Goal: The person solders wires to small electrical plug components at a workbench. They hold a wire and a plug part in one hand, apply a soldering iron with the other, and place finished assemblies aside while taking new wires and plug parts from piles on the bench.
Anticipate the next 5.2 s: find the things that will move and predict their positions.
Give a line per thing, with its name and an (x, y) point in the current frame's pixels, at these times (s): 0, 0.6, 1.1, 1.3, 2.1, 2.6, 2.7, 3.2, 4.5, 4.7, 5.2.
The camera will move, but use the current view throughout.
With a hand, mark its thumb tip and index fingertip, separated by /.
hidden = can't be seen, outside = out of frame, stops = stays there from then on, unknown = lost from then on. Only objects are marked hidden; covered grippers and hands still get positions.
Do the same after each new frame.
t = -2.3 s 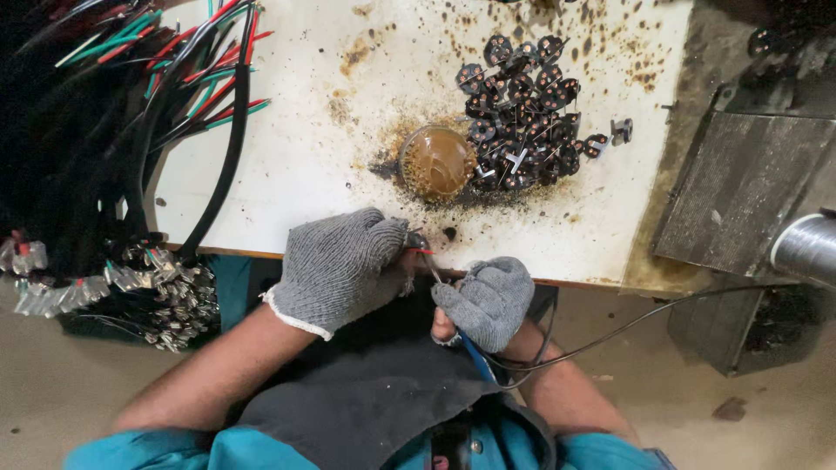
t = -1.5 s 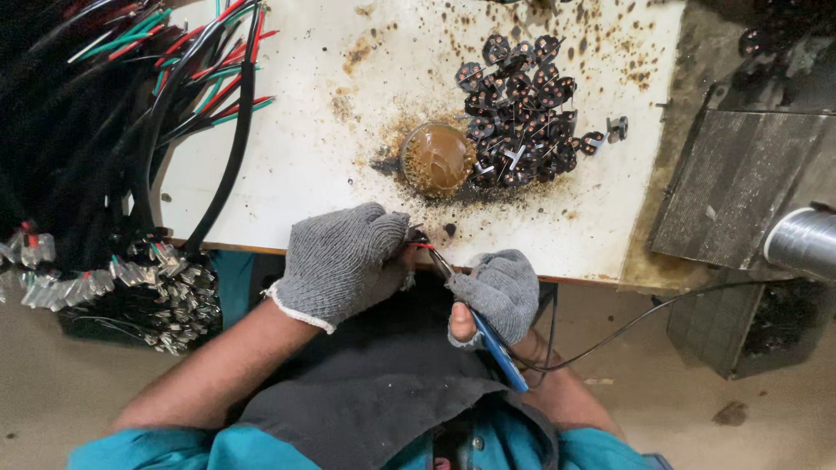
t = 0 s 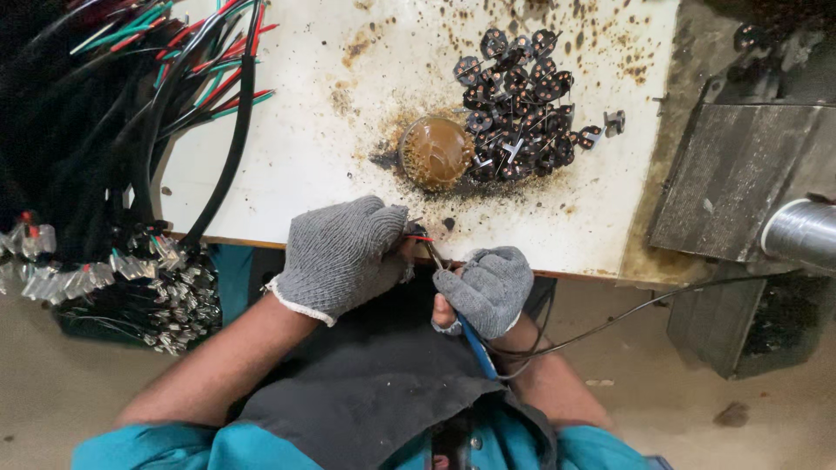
blue-handled soldering iron: (464, 321) (506, 300) (492, 265) (476, 260) (470, 270) (470, 271) (476, 258) (527, 251) (505, 251) (512, 247) (508, 275)
black cable with red and green wires: (415, 238) (410, 241) (413, 239) (415, 236) (415, 237) (415, 236) (413, 234) (415, 251) (373, 160) (379, 153) (383, 253)
small black round plug insert: (414, 230) (412, 234) (414, 232) (412, 228) (413, 227) (414, 228) (412, 226) (426, 240) (380, 94) (382, 89) (414, 191)
left hand: (407, 251)/(392, 237) (406, 251)/(391, 241) (406, 255)/(392, 239) (407, 252)/(395, 236) (410, 251)/(394, 236) (406, 252)/(394, 235) (407, 251)/(394, 234) (408, 251)/(407, 260) (400, 171)/(381, 165) (406, 165)/(390, 157) (403, 264)/(386, 258)
right hand: (440, 290)/(438, 278) (467, 293)/(474, 265) (437, 254)/(452, 231) (434, 242)/(436, 226) (433, 252)/(437, 239) (430, 247)/(438, 238) (431, 247)/(439, 235) (448, 249)/(479, 231) (454, 224)/(467, 222) (458, 222)/(466, 217) (447, 252)/(464, 226)

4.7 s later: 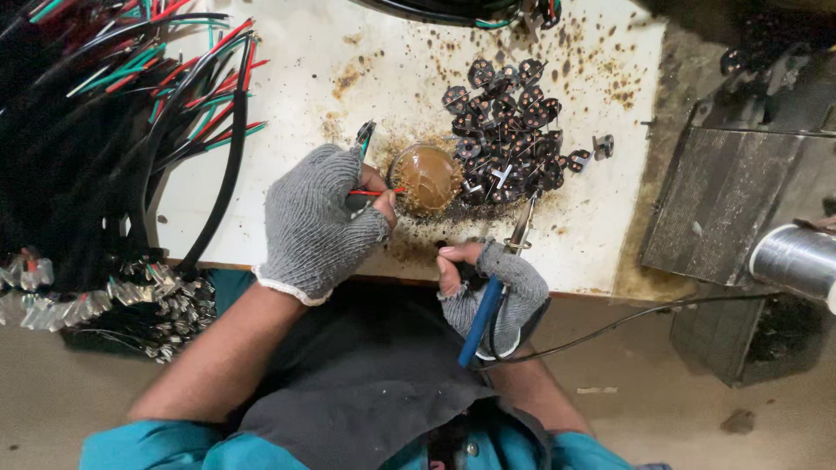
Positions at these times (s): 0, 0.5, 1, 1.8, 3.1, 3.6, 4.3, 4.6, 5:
blue-handled soldering iron: (496, 282) (493, 310) (482, 312) (463, 289) (453, 339) (460, 344) (457, 340) (470, 350) (566, 279)
black cable with red and green wires: (363, 193) (367, 294) (393, 344) (404, 265) (395, 253) (397, 255) stops
small black round plug insert: (366, 132) (397, 233) (432, 299) (412, 259) (406, 251) (406, 254) (405, 253) (408, 258) (409, 259)
left hand: (390, 204)/(374, 196) (386, 305)/(370, 299) (391, 369)/(388, 354) (395, 274)/(391, 264) (399, 263)/(388, 254) (395, 282)/(386, 264) (399, 267)/(389, 261) (398, 268)/(390, 261) (398, 276)/(389, 268)
right hand: (444, 257)/(451, 252) (434, 285)/(449, 261) (425, 293)/(443, 286) (419, 271)/(432, 263) (428, 311)/(427, 297) (435, 320)/(432, 305) (432, 317)/(429, 306) (441, 322)/(448, 304) (522, 238)/(533, 229)

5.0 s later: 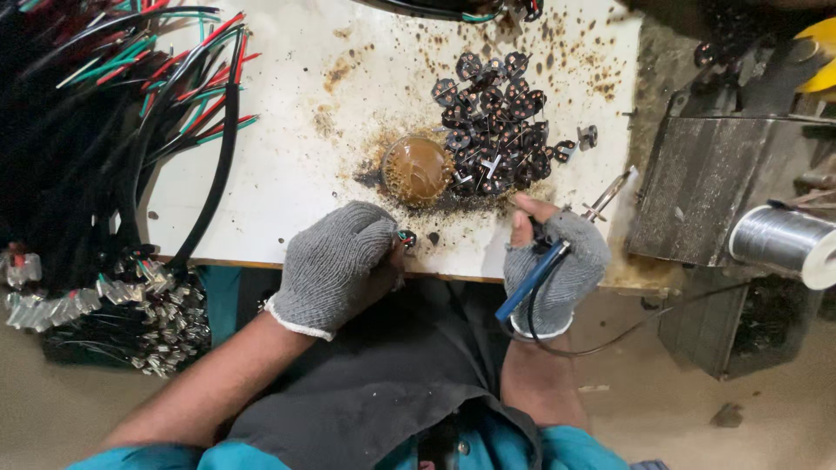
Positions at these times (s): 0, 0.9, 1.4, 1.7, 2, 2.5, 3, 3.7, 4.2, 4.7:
blue-handled soldering iron: (559, 252) (478, 289) (481, 264) (458, 282) (478, 279) (483, 272) (472, 283) (472, 273) (467, 271) (477, 273)
small black round plug insert: hidden (431, 256) (451, 227) (441, 234) (443, 235) (436, 243) hidden hidden hidden hidden
right hand: (516, 214)/(526, 206) (439, 266)/(442, 256) (453, 243)/(452, 230) (440, 269)/(434, 258) (442, 253)/(451, 258) (431, 248)/(437, 237) (432, 250)/(432, 238) (428, 255)/(429, 243) (420, 253)/(425, 244) (425, 254)/(437, 244)

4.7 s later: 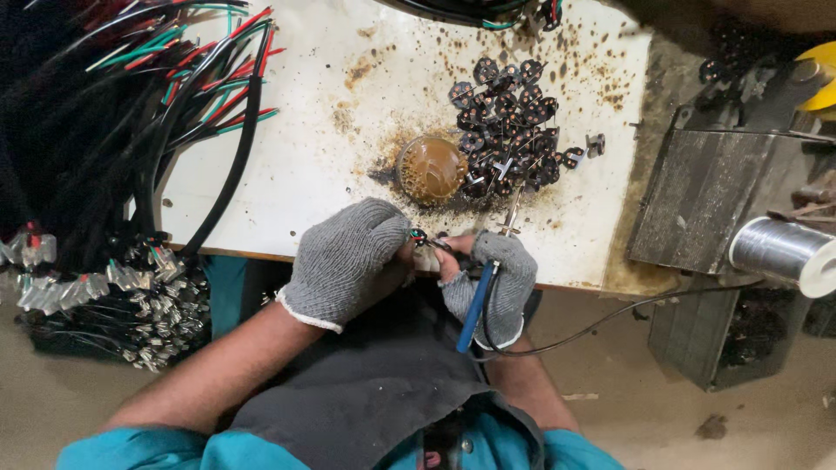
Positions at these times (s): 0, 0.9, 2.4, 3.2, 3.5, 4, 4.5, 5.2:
blue-handled soldering iron: (490, 272) (487, 280) (518, 269) (512, 261) (494, 259) (498, 261) (471, 272) (502, 297)
small black round plug insert: hidden (431, 240) (431, 240) (431, 240) (431, 240) (461, 229) (454, 234) (429, 240)
black cable with red and green wires: (243, 148) (243, 148) (243, 148) (243, 148) (243, 148) (243, 148) (252, 121) (409, 293)
left hand: (405, 251)/(395, 240) (546, 197)/(623, 116) (192, 218)/(180, 229) (240, 350)/(233, 334) (410, 289)/(406, 251) (311, 207)/(282, 193) (263, 161)/(232, 145) (420, 314)/(415, 290)
right hand: (438, 252)/(451, 242) (439, 260)/(459, 248) (502, 239)/(500, 228) (468, 236)/(482, 230) (471, 237)/(473, 224) (464, 241)/(478, 226) (454, 277)/(448, 275) (433, 292)/(435, 288)

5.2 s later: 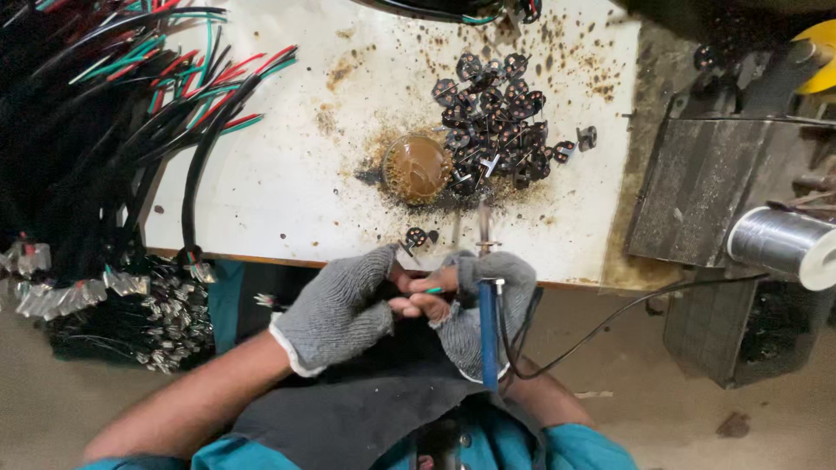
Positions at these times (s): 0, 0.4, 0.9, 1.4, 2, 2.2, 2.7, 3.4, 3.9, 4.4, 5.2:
blue-handled soldering iron: (487, 295) (502, 293) (497, 340) (503, 302) (499, 291) (492, 290) (477, 262) (496, 281) (469, 316) (461, 310) (457, 320)
black cable with red and green wires: (398, 292) (403, 291) (385, 282) (400, 281) (387, 292) (390, 293) (349, 189) (382, 250) (394, 249) (397, 248) (401, 246)
left hand: (404, 313)/(399, 290) (406, 295)/(399, 297) (405, 290)/(418, 274) (389, 305)/(397, 286) (405, 314)/(410, 279) (397, 310)/(400, 290) (377, 199)/(363, 196) (383, 260)/(381, 245) (396, 264)/(387, 245) (397, 258)/(387, 239) (395, 266)/(382, 246)
right hand: (417, 291)/(420, 287) (424, 288)/(435, 284) (427, 306)/(430, 296) (428, 289)/(448, 289) (432, 293)/(464, 270) (427, 292)/(462, 270) (435, 234)/(451, 239) (455, 285)/(461, 252) (441, 301)/(445, 289) (435, 297)/(433, 279) (430, 303)/(430, 282)

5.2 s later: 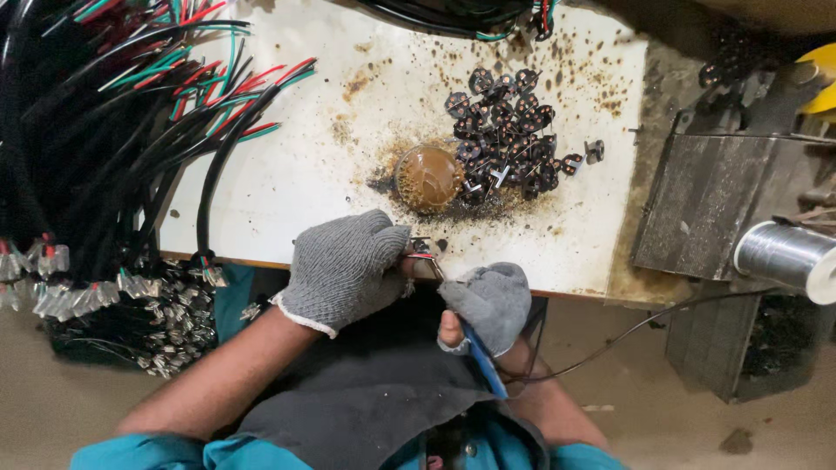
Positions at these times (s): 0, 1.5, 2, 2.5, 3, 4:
blue-handled soldering iron: (468, 329) (481, 293) (487, 271) (507, 295) (507, 306) (512, 260)
small black round plug insert: (419, 245) (419, 248) (417, 246) (427, 251) (427, 249) (385, 128)
black cable with red and green wires: (411, 255) (410, 257) (414, 255) (414, 279) (418, 293) (373, 168)
left hand: (408, 274)/(396, 254) (409, 273)/(396, 257) (410, 271)/(399, 252) (408, 284)/(405, 278) (416, 306)/(410, 298) (398, 182)/(380, 177)
right hand: (441, 312)/(442, 291) (448, 272)/(455, 269) (428, 258)/(453, 239) (441, 278)/(467, 266) (435, 303)/(446, 298) (464, 234)/(484, 230)

